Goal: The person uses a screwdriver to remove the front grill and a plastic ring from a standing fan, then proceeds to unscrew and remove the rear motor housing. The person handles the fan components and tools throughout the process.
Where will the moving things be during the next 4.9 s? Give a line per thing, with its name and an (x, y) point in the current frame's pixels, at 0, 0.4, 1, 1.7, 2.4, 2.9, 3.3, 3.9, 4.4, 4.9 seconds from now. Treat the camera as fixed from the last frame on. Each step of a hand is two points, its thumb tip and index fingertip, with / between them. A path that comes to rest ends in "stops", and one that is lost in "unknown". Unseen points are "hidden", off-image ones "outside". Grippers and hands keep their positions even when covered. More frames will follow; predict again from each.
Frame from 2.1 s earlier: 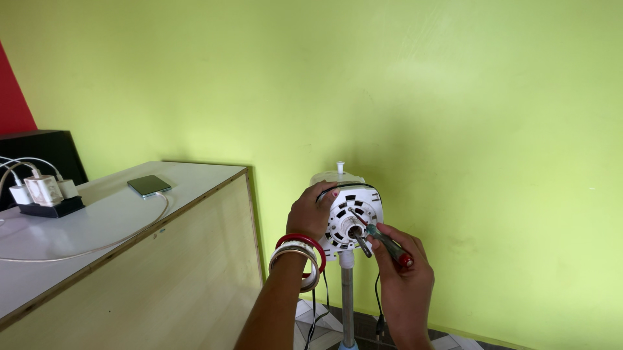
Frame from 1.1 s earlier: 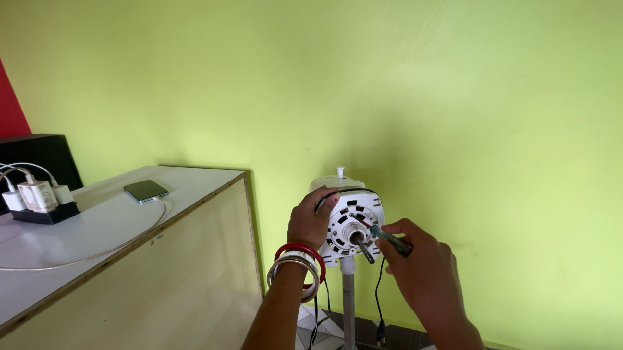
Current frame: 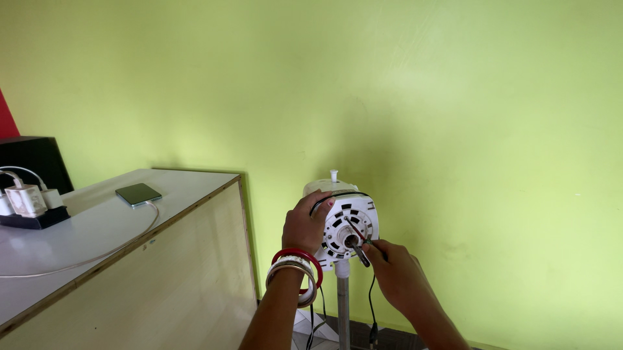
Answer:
green screwdriver with red cap: (370, 243) (368, 240) (363, 234) (361, 231) (377, 234) (369, 229) (383, 234) (388, 228) stops
right hand: (368, 244)/(369, 255) (369, 243)/(373, 255) (378, 262)/(377, 237) (383, 265)/(375, 233) (381, 239)/(378, 225) (391, 246)/(380, 236) (391, 243)/(386, 222) (391, 235)/(409, 221) (394, 242)/(406, 217) (409, 244)/(417, 225)

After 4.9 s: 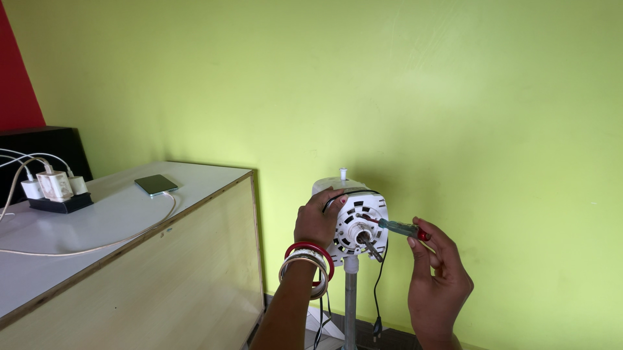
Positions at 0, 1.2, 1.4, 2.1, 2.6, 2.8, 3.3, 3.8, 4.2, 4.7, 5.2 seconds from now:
green screwdriver with red cap: (395, 227) (392, 232) (390, 234) (391, 235) (387, 233) (389, 231) (389, 236) (392, 234) (393, 235) (392, 238) (388, 240)
left hand: (344, 197)/(342, 192) (343, 198)/(341, 191) (343, 198)/(341, 191) (344, 198)/(342, 191) (344, 198)/(342, 192) (344, 198)/(342, 192) (344, 198)/(341, 192) (343, 199)/(342, 192) (343, 199)/(341, 192) (343, 197)/(342, 191) (374, 221)/(368, 247)
right hand: (414, 241)/(422, 223) (408, 250)/(419, 238) (404, 252)/(411, 237) (404, 250)/(407, 242) (402, 252)/(402, 234) (406, 251)/(411, 231) (403, 254)/(407, 239) (410, 251)/(415, 235) (410, 254)/(418, 235) (407, 258)/(413, 241) (400, 262)/(404, 256)

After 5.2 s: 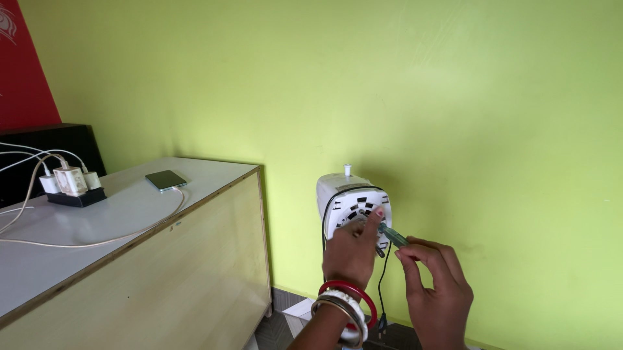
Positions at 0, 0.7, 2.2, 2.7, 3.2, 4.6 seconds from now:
left hand: (379, 216)/(372, 241) (389, 226)/(392, 245) (386, 228)/(392, 236) (384, 221)/(388, 230) (378, 224)/(385, 232) (383, 220)/(382, 223)
right hand: (403, 256)/(407, 250) (400, 255)/(400, 244) (397, 249)/(400, 240) (398, 246)/(403, 230) (400, 250)/(391, 235) (399, 239)/(398, 229)

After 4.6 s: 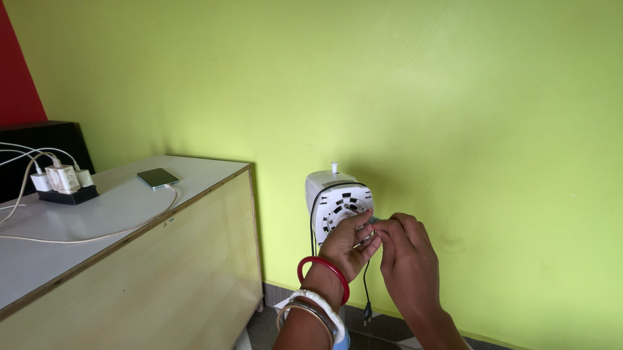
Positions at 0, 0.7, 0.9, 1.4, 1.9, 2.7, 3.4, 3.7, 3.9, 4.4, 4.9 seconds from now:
green screwdriver with red cap: (373, 221) (371, 229) (372, 228) (370, 229) (368, 228) (328, 249) (314, 249) (316, 251) stops
left hand: (368, 216)/(368, 219) (367, 222)/(369, 223) (371, 221)/(372, 226) (368, 225)/(371, 222) (363, 222)/(367, 226) (327, 237)/(331, 224) (317, 246)/(317, 230) (318, 248)/(319, 232) (319, 250)/(320, 234) stops
right hand: (381, 233)/(380, 223) (376, 241)/(379, 230) (379, 242)/(376, 234) (380, 240)/(377, 226) (378, 243)/(374, 228) (359, 220)/(364, 223) (350, 212)/(360, 215) stops

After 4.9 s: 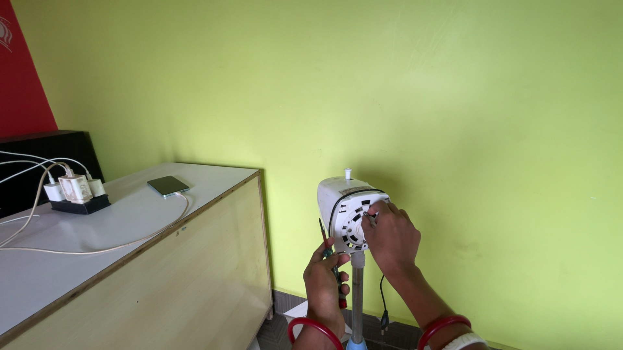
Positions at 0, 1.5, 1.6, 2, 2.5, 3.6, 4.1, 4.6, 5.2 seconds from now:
green screwdriver with red cap: (331, 260) (343, 265) (343, 264) (344, 264) (344, 264) (344, 267) (342, 267) (368, 256) (369, 268)
small metal screw: (366, 215) (364, 214) (364, 215) (363, 214) (364, 213) (364, 214) (368, 206) (398, 221) hidden
left hand: (336, 259)/(334, 241) (347, 262)/(346, 247) (346, 261)/(346, 246) (347, 262)/(347, 247) (346, 264)/(346, 248) (346, 265)/(345, 249) (345, 267)/(345, 251) (377, 240)/(381, 242) (385, 261)/(387, 256)
right hand: (366, 216)/(374, 217) (365, 217)/(373, 218) (366, 218)/(372, 217) (364, 217)/(372, 218) (364, 218)/(372, 219) (365, 218)/(371, 220) (372, 214)/(376, 211) (406, 228)/(400, 224) (402, 261)/(387, 265)

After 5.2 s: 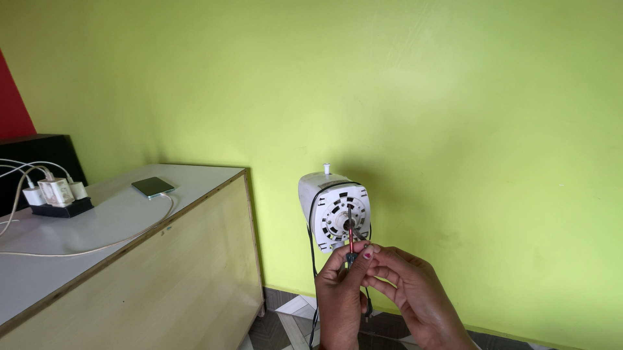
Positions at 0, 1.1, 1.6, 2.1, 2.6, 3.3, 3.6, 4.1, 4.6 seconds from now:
green screwdriver with red cap: (351, 260) (383, 262) (360, 244) (358, 247) (356, 245) (355, 244) (354, 243) (357, 244) (348, 240)
left hand: (366, 252)/(369, 247) (295, 250)/(303, 242) (346, 260)/(347, 263) (356, 244)/(365, 259) (354, 247)/(363, 259) (353, 251)/(361, 260) (353, 251)/(363, 259) (351, 245)/(358, 258) (348, 250)/(357, 266)
right hand: (383, 251)/(369, 256) (396, 283)/(396, 261) (368, 262)/(367, 243) (365, 265)/(363, 244) (363, 265)/(359, 245) (363, 265)/(357, 245) (363, 266)/(357, 245) (363, 257)/(364, 241) (359, 264)/(353, 243)

